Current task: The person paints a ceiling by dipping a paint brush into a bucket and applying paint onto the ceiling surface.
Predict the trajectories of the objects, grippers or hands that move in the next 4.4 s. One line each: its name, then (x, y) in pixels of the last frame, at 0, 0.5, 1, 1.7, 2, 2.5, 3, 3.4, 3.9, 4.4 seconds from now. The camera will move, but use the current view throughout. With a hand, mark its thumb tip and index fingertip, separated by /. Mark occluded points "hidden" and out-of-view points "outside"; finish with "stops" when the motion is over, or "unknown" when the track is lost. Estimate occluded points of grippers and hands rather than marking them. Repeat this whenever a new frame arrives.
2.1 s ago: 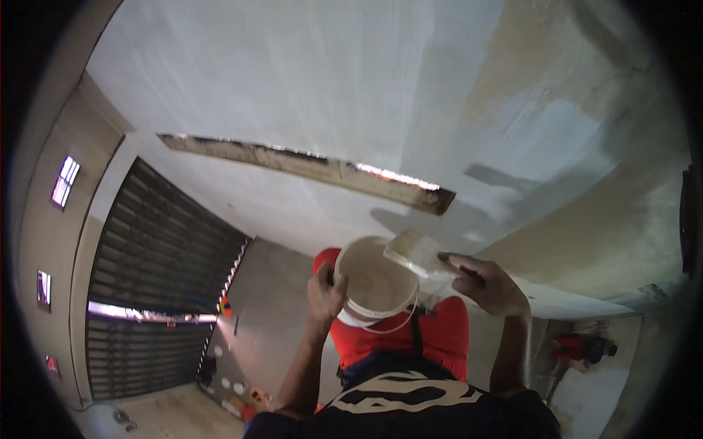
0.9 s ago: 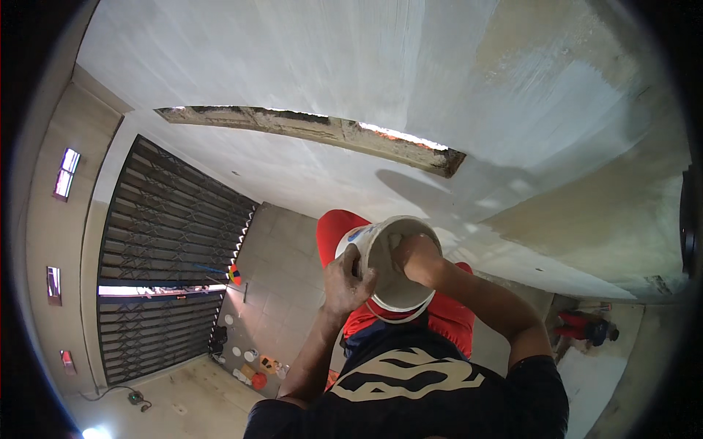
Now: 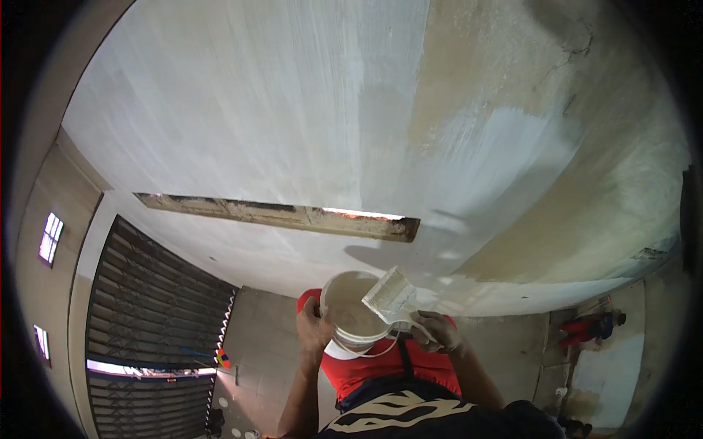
wide paint brush: (393, 302) (423, 229) outside outside outside outside outside outside (457, 8) outside
right hand: (421, 320)/(407, 321) (445, 262)/(425, 264) (480, 13)/outside outside outside outside outside outside (457, 51)/(460, 26) (449, 47)/(470, 12)

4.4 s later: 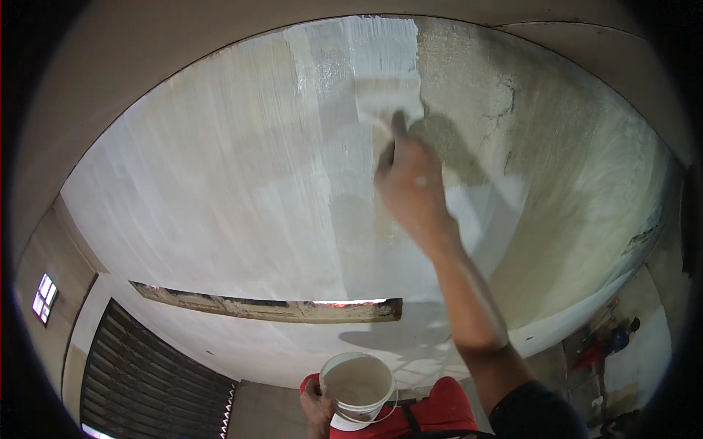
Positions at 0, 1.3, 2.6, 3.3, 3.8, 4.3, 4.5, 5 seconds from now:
wide paint brush: (391, 108) (395, 173) (393, 211) (393, 135) (387, 289) (395, 186) (389, 224) (374, 321)
right hand: (390, 154)/(403, 116) (394, 202)/(392, 205) (392, 239)/(391, 240) (391, 167)/(397, 176) (389, 302)/(387, 306) (395, 211)/(402, 220) (391, 252)/(396, 260) (401, 336)/(398, 336)

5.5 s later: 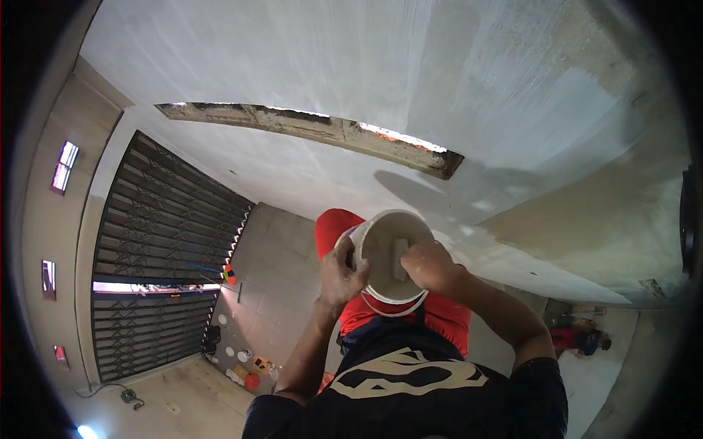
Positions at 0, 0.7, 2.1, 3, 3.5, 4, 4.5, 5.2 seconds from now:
white plastic paint bucket: (393, 258) (392, 249) (380, 244) stops
wide paint brush: (402, 259) (411, 252) (539, 47) (485, 127) outside (471, 150) (533, 50) (523, 9)
left hand: (366, 257)/(354, 255) (361, 247)/(349, 249) (355, 227)/(337, 237) stops
right hand: (412, 267)/(414, 270) (439, 261)/(428, 249) (535, 95)/(553, 59) (469, 161)/(488, 132) (553, 38)/(559, 5) (463, 175)/(471, 156) (507, 99)/(529, 67) (503, 75)/(519, 39)

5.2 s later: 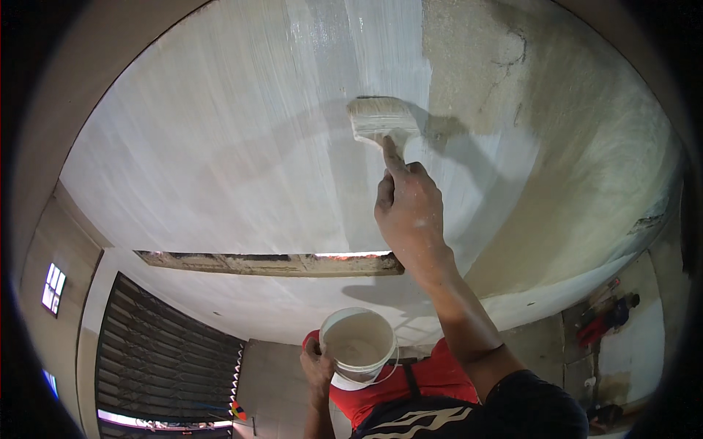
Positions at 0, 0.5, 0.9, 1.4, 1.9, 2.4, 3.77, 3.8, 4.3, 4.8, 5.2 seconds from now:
white plastic paint bucket: (358, 347) (357, 346) (358, 346) (359, 345) (358, 346) (359, 345) (360, 344) (360, 344) (358, 349) (378, 357) (379, 359)
wide paint brush: (386, 125) (393, 205) (392, 183) (426, 193) (423, 192) (372, 209) (359, 216) (361, 228) (427, 247) (386, 356) (381, 348)
left hand: (329, 341)/(320, 353) (328, 341)/(320, 352) (328, 342)/(319, 354) (329, 341)/(325, 349) (329, 341)/(322, 350) (332, 338)/(322, 351) (330, 338)/(323, 348) (330, 338)/(323, 348) (334, 341)/(324, 351) (355, 364)/(344, 365) (361, 366)/(349, 366)
right hand: (387, 189)/(390, 152) (392, 239)/(398, 211) (389, 231)/(395, 197) (431, 217)/(426, 199) (424, 234)/(426, 207) (377, 228)/(377, 212) (354, 260)/(359, 229) (357, 268)/(363, 239) (445, 273)/(442, 256) (410, 360)/(398, 356) (392, 361)/(392, 361)

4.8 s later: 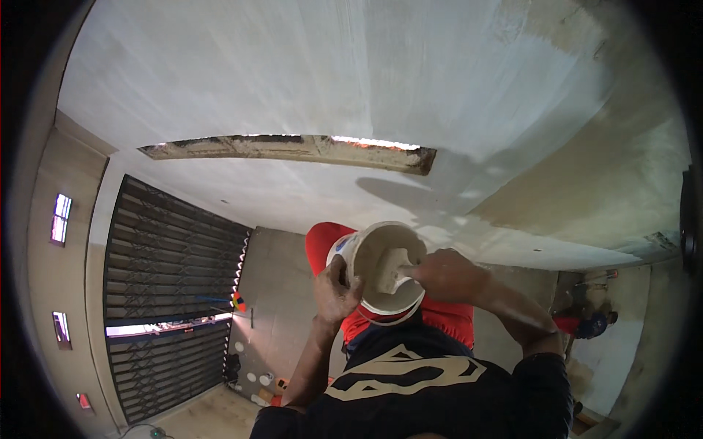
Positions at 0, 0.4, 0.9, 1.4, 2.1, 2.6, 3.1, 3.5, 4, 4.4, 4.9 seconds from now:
white plastic paint bucket: (386, 270) (387, 274) (388, 271) (372, 251) stops
wide paint brush: (395, 271) (390, 258) (393, 261) (420, 257) hidden hidden hidden hidden hidden hidden hidden
left hand: (359, 275)/(346, 274) (365, 278)/(351, 276) (370, 276)/(357, 269) (344, 243)/(332, 252) (335, 239)/(332, 246) stops
right hand: (421, 282)/(409, 274) (399, 276)/(399, 275) (405, 270)/(402, 269) (458, 271)/(444, 254) unknown

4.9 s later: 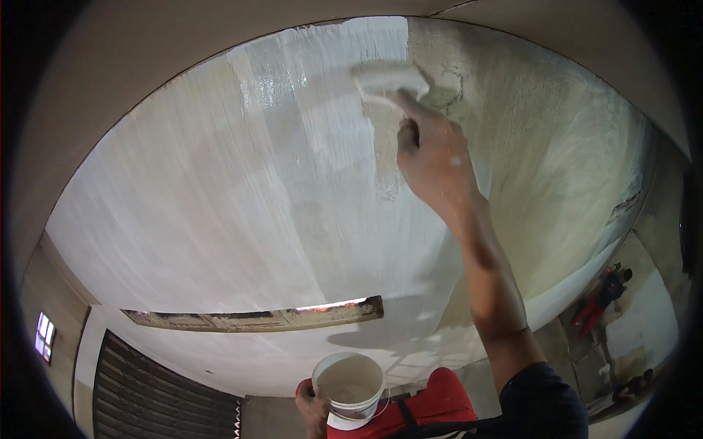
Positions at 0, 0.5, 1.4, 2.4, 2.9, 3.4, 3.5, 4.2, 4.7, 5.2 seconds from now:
wide paint brush: (393, 88) (390, 82) (398, 144) (399, 127) (396, 191) (388, 142) (383, 94) (398, 205) (387, 118) (401, 282)
right hand: (407, 127)/(402, 102) (409, 109)/(395, 84) (418, 157)/(411, 152) (416, 142)/(408, 129) (402, 232)/(403, 206) (413, 156)/(404, 142) (406, 118)/(397, 102) (409, 224)/(404, 211) (402, 157)/(396, 136) (413, 290)/(407, 278)

